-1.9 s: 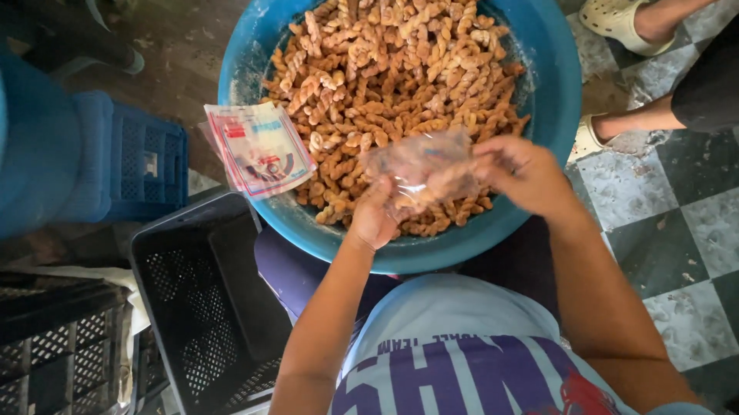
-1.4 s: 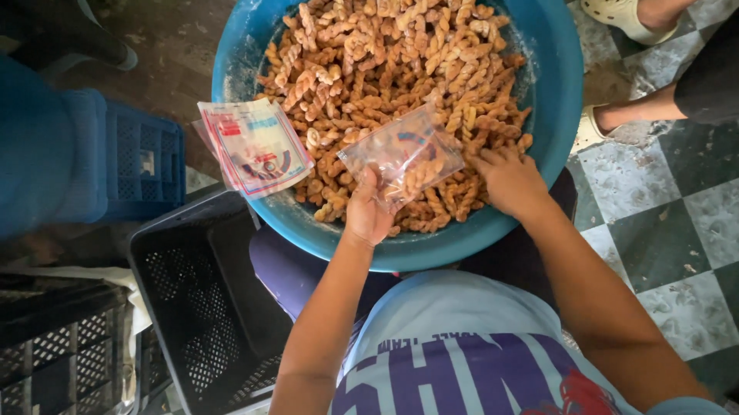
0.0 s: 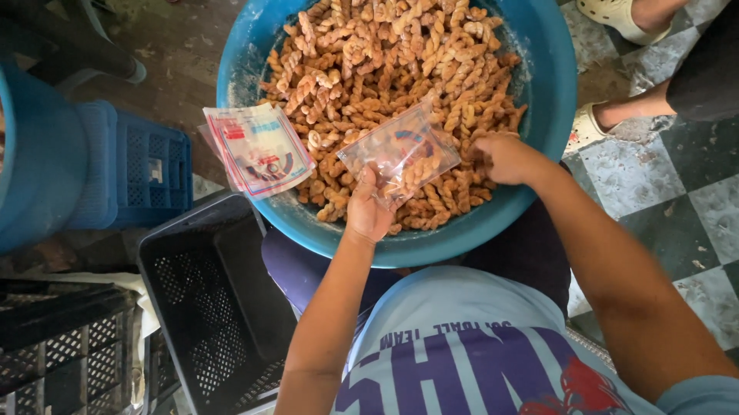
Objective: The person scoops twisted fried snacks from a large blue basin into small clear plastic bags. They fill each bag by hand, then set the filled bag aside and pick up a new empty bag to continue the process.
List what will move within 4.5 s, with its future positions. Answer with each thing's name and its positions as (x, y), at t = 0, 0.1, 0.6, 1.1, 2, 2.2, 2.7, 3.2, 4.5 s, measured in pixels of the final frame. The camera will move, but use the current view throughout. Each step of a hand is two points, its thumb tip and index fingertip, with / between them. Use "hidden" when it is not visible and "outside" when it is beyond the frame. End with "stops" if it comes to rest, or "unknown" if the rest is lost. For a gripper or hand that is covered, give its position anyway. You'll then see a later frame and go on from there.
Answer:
small clear plastic bag: (400, 154) (400, 153) (406, 159) (414, 160) (424, 178) (420, 174) (429, 182) (424, 181) (435, 179)
twisted fried snack: (419, 171) (420, 169) (428, 175) (432, 180) hidden hidden hidden hidden hidden
small bunch of twisted fried snacks: hidden (484, 161) (490, 141) (512, 148) (468, 164) (477, 156) (466, 169) (445, 166) (456, 167)
left hand: (367, 166)/(378, 166) (366, 166)/(378, 167) (372, 166)/(383, 169) (378, 169)/(408, 164) (413, 193)/(416, 162) (409, 199)/(411, 168) (415, 202)/(422, 166) (416, 192)/(425, 159) (402, 176)/(405, 173)
right hand: (481, 172)/(474, 157) (484, 177)/(470, 161) (498, 146)/(496, 127) (538, 147)/(530, 129) (469, 172)/(465, 150) (491, 146)/(503, 126) (477, 161)/(506, 153) (462, 173)/(465, 153) (483, 157)/(490, 142)

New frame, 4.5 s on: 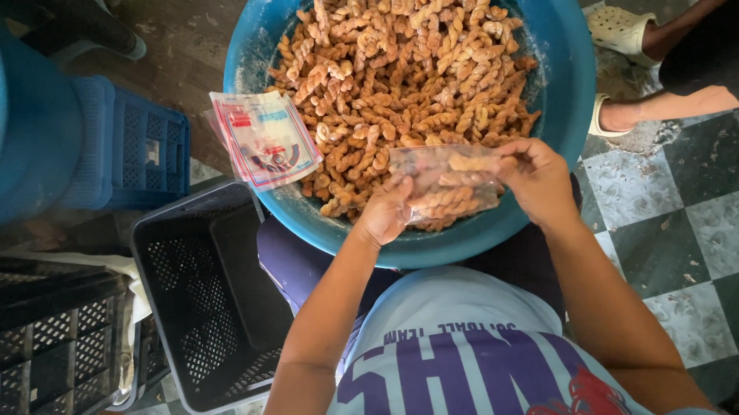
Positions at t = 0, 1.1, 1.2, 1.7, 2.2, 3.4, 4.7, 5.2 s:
small clear plastic bag: (446, 181) (434, 187) (436, 184) (405, 164) (405, 157) (427, 170) (433, 184) (429, 186)
small bunch of twisted fried snacks: (466, 171) (439, 175) (437, 172) (403, 156) (398, 149) (427, 161) hidden hidden
small bunch of twisted fried snacks: hidden hidden hidden hidden (490, 150) (488, 155) (463, 176) (444, 188)
left hand: (413, 176)/(416, 174) (423, 197)/(421, 186) (434, 192)/(428, 170) (388, 166)/(387, 167) (383, 165)/(381, 171) (399, 163)/(402, 168) (404, 162)/(418, 174) (432, 203)/(433, 159)
right hand: (495, 162)/(502, 147) (476, 170)/(467, 168) (460, 184)/(464, 170) (492, 140)/(492, 137) (484, 159)/(487, 167) (509, 141)/(520, 132) (472, 180)/(475, 172) (457, 188)/(463, 178)

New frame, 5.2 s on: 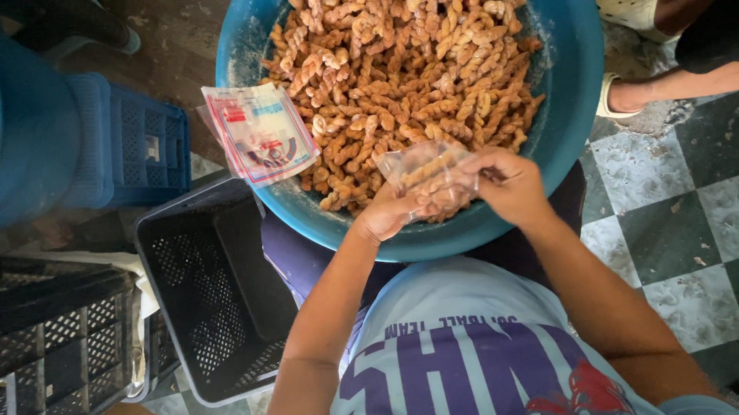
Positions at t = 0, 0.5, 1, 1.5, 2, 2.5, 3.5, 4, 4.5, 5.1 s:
left hand: (433, 197)/(433, 151) (442, 184)/(443, 175) (431, 179)/(432, 176) (435, 188)/(434, 186) (412, 158)/(419, 168) (402, 162)/(416, 170) (434, 188)/(432, 187) (425, 175)/(426, 184) (416, 171)/(422, 179) (419, 177)/(421, 173)
right hand: (458, 180)/(465, 169) (462, 176)/(454, 158) (474, 162)/(468, 160) (456, 182)/(456, 163) (459, 193)/(463, 170) (458, 186)/(463, 178) (454, 180)/(457, 161) (452, 195)/(451, 177) (458, 174)/(461, 157) (452, 184)/(454, 169)

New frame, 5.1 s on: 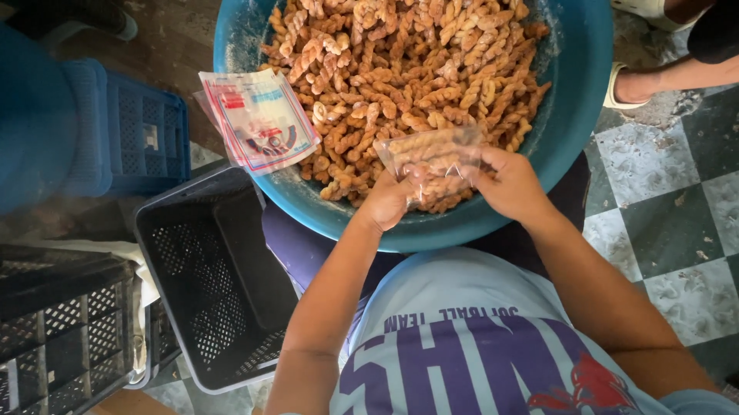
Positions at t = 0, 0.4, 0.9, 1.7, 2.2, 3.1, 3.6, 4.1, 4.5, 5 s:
small clear plastic bag: (430, 165) (404, 139) (419, 155) (399, 139) (408, 140) (424, 151) (428, 157) (439, 161) (433, 157) (431, 159)
twisted fried snack: hidden hidden hidden (493, 107) (516, 113) (468, 132) (460, 146) hidden hidden hidden
left hand: (421, 165)/(423, 161) (377, 132)/(398, 141) (370, 143)/(409, 139) (354, 147)/(382, 134) (359, 146)/(392, 133) (375, 146)/(407, 141) (407, 149)/(422, 154) (408, 151)/(423, 153) (402, 151)/(415, 156) (446, 165)/(444, 143)
right hand: (454, 173)/(457, 157) (491, 161)/(492, 137) (452, 169)/(461, 160) (486, 138)/(478, 116) (539, 108)/(541, 104) (493, 126)/(494, 116) (477, 146)/(481, 136) (480, 137)/(477, 134) (482, 135)/(473, 131) (463, 138)/(462, 133)

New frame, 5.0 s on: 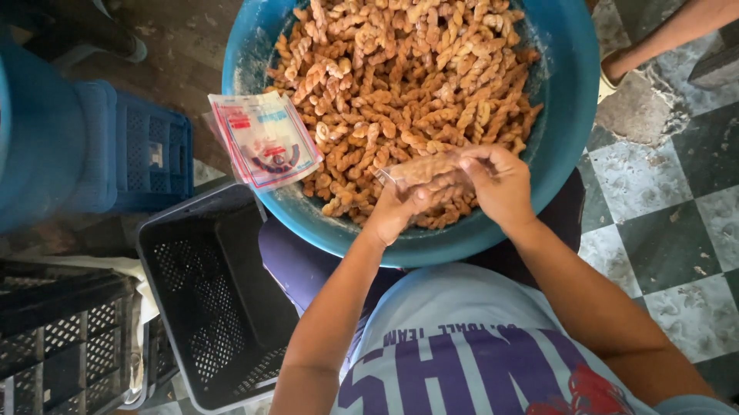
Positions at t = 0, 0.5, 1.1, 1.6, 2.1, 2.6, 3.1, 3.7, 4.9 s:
small clear plastic bag: (431, 176) (420, 170) (451, 173) (447, 190) (447, 187) (463, 166) (536, 49) (544, 64) (550, 77)
left hand: (445, 182)/(443, 161) (404, 170)/(410, 170) (445, 201)/(393, 141) (446, 210)/(435, 173) (446, 203)/(429, 156) (442, 189)/(419, 146) (432, 188)/(410, 150) (437, 189)/(425, 156) (438, 199)/(432, 167)
right hand: (461, 156)/(460, 152) (456, 169)/(470, 129) (445, 194)/(460, 154) (444, 206)/(446, 172) (440, 198)/(447, 162) (462, 166)/(468, 148) (554, 49)/(559, 52) (574, 45)/(576, 29) (544, 84)/(582, 48)

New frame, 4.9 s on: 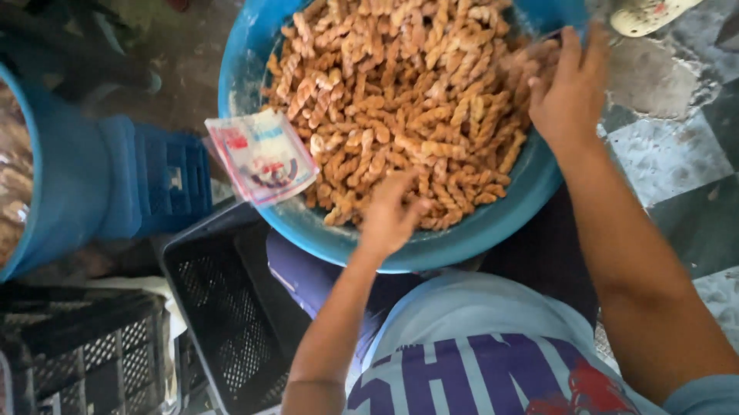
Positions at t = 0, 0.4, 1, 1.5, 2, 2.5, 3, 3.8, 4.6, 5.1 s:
small clear plastic bag: hidden (259, 156) (214, 139) (406, 153) (434, 201) (409, 206) (389, 187) (407, 185) (437, 129) (369, 146)
twisted fried snack: hidden hidden hidden hidden hidden (447, 145) (438, 157) (427, 172) (450, 156) (406, 156)
left hand: (428, 202)/(421, 169) (252, 161)/(218, 149) (192, 163)/(193, 160) (378, 182)/(375, 182) (435, 208)/(432, 188) (412, 200)/(406, 193) (393, 181)/(385, 181) (398, 183)/(399, 175) (395, 183)/(365, 132) (375, 187)/(377, 184)
right hand: (533, 72)/(567, 30) (454, 155)/(472, 115) (457, 154)/(466, 122) (440, 169)/(441, 163) (447, 195)/(451, 194) (441, 154)/(439, 142) (445, 142)/(451, 122) (424, 173)/(422, 164) (468, 140)/(471, 142) (440, 186)/(445, 180)

